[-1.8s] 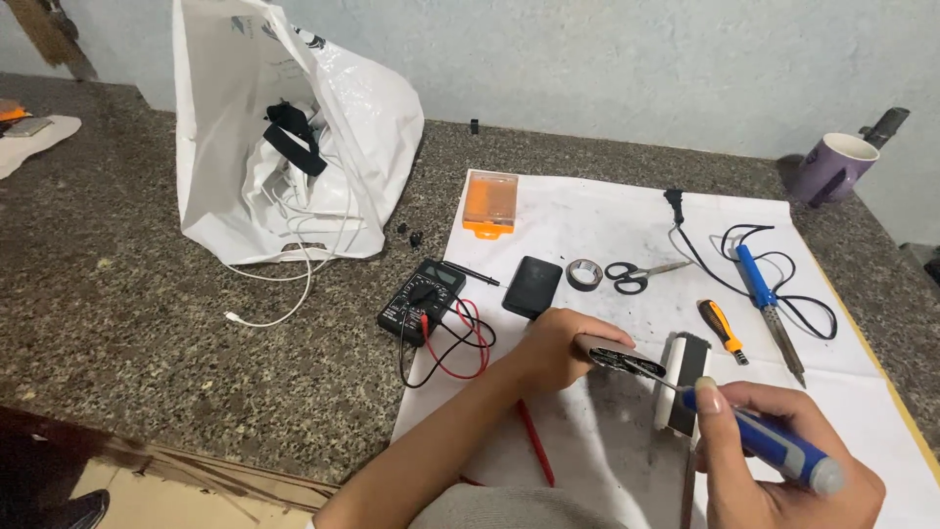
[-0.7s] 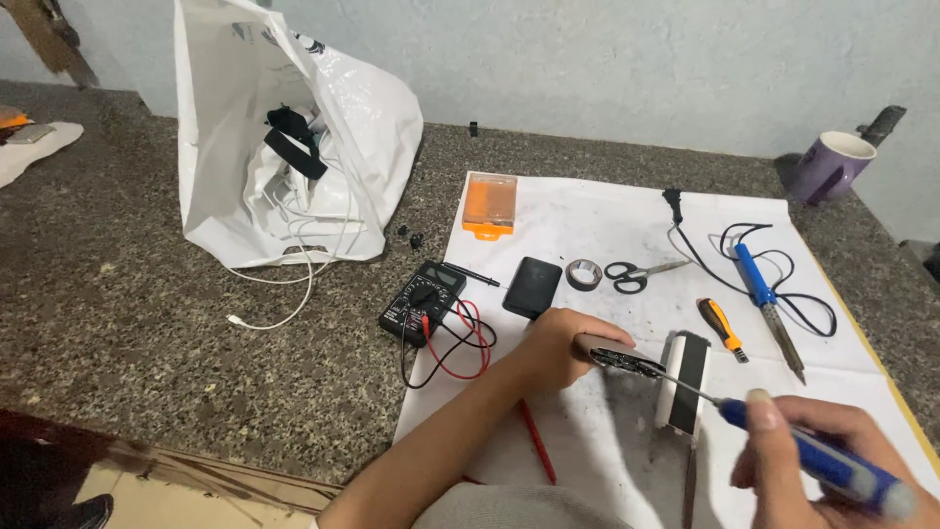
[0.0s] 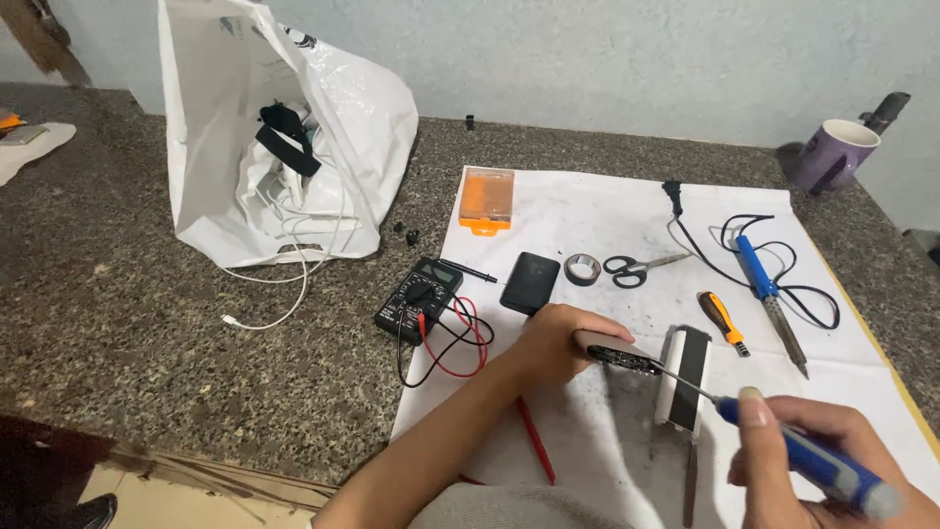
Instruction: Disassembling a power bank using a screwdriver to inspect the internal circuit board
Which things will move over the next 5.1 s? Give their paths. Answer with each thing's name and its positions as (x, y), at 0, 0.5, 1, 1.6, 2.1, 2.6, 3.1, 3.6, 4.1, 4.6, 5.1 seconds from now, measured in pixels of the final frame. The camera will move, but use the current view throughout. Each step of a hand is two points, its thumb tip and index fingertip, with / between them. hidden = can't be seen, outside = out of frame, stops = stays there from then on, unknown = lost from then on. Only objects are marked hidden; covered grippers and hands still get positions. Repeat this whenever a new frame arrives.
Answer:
gray metal power bank: (618, 353) (620, 353) (620, 351) (619, 351) (619, 351) (619, 350) (619, 350) (612, 346) (639, 295) (669, 354) (683, 365)
blue and gray screwdriver: (790, 447) (782, 444) (790, 449) (764, 453) (771, 462) (742, 448) (740, 458) (664, 451) (699, 455) outside outside
left hand: (585, 352)/(628, 345) (578, 352)/(628, 348) (581, 351)/(628, 345) (580, 354)/(629, 346) (583, 351)/(629, 346) (577, 351)/(626, 345) (589, 351)/(628, 345) (605, 352)/(627, 342) (623, 302)/(666, 271) (635, 360)/(688, 334) (640, 365)/(698, 353)
right hand: (750, 387)/(754, 411) (743, 380)/(745, 408) (750, 389)/(756, 412) (725, 393)/(732, 413) (732, 401)/(736, 418) (697, 399)/(709, 413) (696, 409)/(700, 419) (634, 451)/(650, 407) (682, 485)/(694, 402) outside/(791, 482) outside/(825, 502)

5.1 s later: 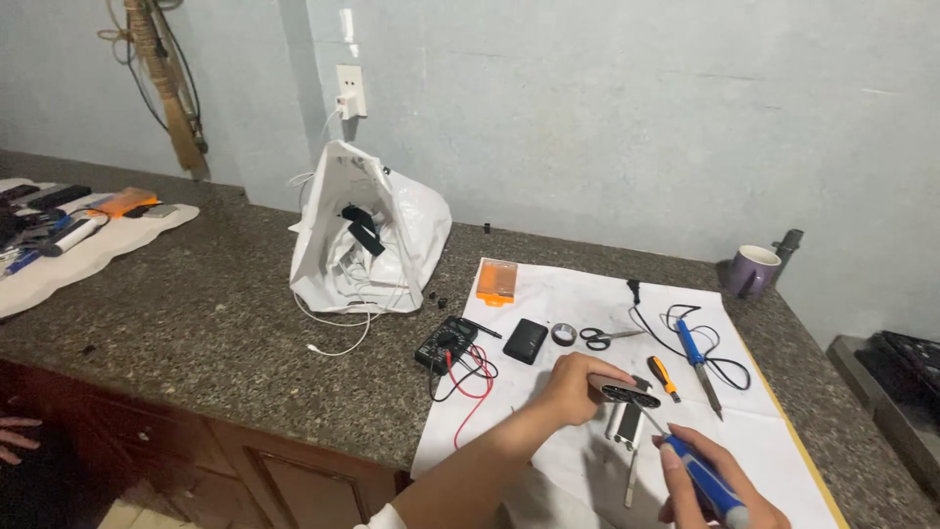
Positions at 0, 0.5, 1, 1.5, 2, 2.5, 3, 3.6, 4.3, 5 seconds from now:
gray metal power bank: (623, 391) (607, 352) (579, 319) (582, 308) (585, 306) (583, 308) stops
blue and gray screwdriver: (695, 467) (680, 423) (698, 304) (680, 252) (686, 259) (659, 275) (652, 283) (653, 284) (656, 284) (662, 286)
left hand: (596, 391)/(631, 381) (595, 361)/(619, 339) (571, 327)/(591, 302) (587, 315)/(592, 300) (602, 316)/(584, 317) (599, 315)/(599, 310) stops
right hand: (667, 446)/(667, 426) (678, 396)/(658, 391) (696, 278)/(670, 294) (660, 233)/(647, 260) (665, 244)/(653, 267) (629, 272)/(625, 290) (624, 284)/(620, 297) (626, 286)/(621, 298) (629, 289)/(626, 289) (634, 292)/(633, 295)

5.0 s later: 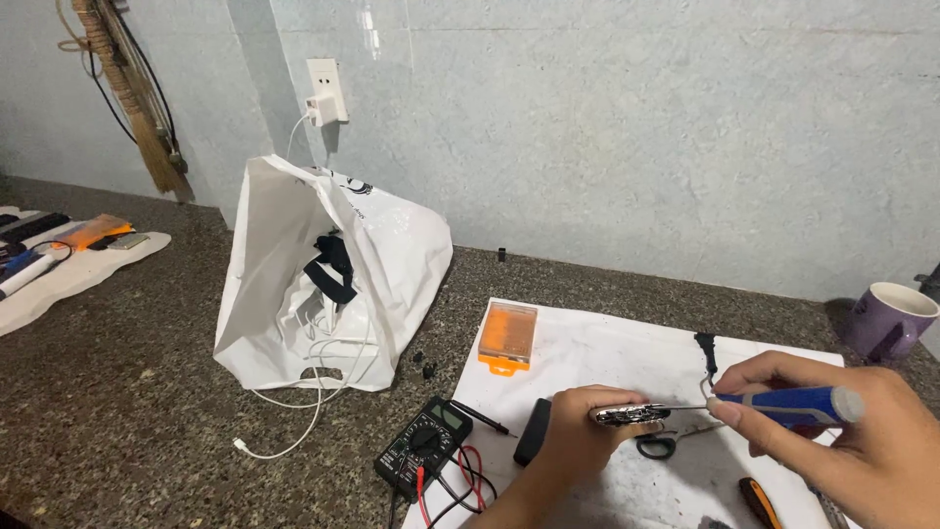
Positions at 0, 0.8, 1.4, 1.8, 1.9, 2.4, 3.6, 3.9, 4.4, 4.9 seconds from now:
left hand: (657, 428)/(649, 405) (657, 429)/(650, 408) (658, 429)/(652, 412) (658, 429)/(648, 407) (657, 430)/(648, 407) (627, 423)/(645, 406) (637, 428)/(642, 405) (633, 431)/(642, 404) (637, 426)/(642, 402) (632, 422)/(643, 403)
right hand: (718, 410)/(716, 412) (721, 412)/(722, 419) (718, 414)/(720, 421) (727, 409)/(729, 420) (727, 410)/(729, 421) (730, 426)/(728, 421) (713, 429)/(709, 413) (710, 429)/(707, 417) (721, 424)/(720, 419) (722, 429)/(723, 422)

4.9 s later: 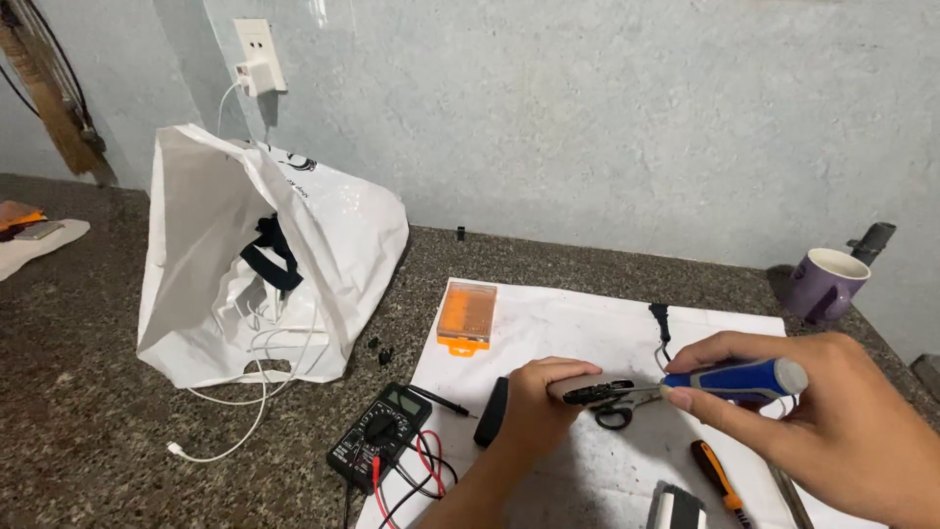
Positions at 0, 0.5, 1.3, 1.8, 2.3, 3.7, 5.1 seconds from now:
right hand: (671, 397)/(672, 390) (669, 403)/(663, 391) (656, 405)/(642, 391) (661, 405)/(650, 395) (661, 404)/(650, 393) (677, 392)/(674, 380) (684, 391)/(680, 377)

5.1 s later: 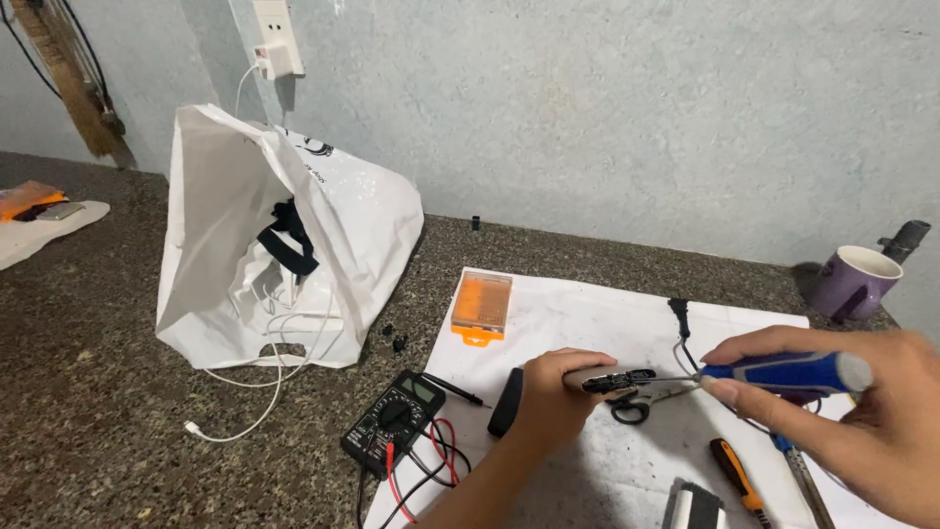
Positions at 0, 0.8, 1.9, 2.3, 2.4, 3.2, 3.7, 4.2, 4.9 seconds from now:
blue and gray screwdriver: (762, 373) (762, 372) (755, 369) (755, 367) (755, 368) (753, 368) (753, 368) (753, 365) (737, 374)
right hand: (713, 387)/(707, 372) (714, 385)/(706, 370) (707, 381)/(704, 369) (706, 378)/(708, 371) (705, 378)/(708, 371) (704, 379)/(700, 375) (703, 380)/(701, 374) (701, 382)/(702, 375) (687, 393)/(676, 378)

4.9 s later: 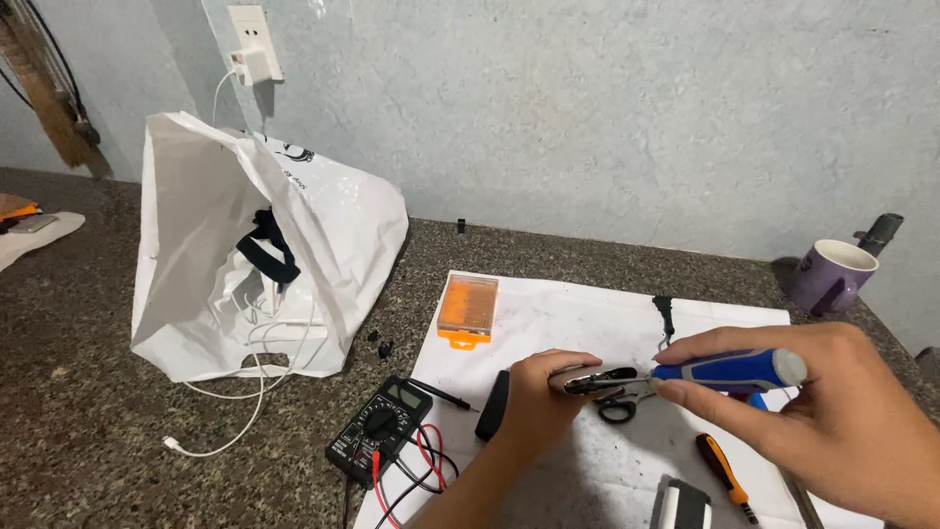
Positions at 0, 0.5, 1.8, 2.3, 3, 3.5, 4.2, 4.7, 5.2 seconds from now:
blue and gray screwdriver: (715, 370) (712, 367) (724, 360) (726, 359) (738, 359) (737, 360) (723, 367) (717, 366) (725, 366)
right hand: (667, 390)/(657, 376) (664, 386)/(658, 375) (679, 369)/(679, 364) (680, 372)/(681, 365) (690, 367)/(690, 362) (690, 368)/(695, 358) (673, 378)/(677, 374) stops

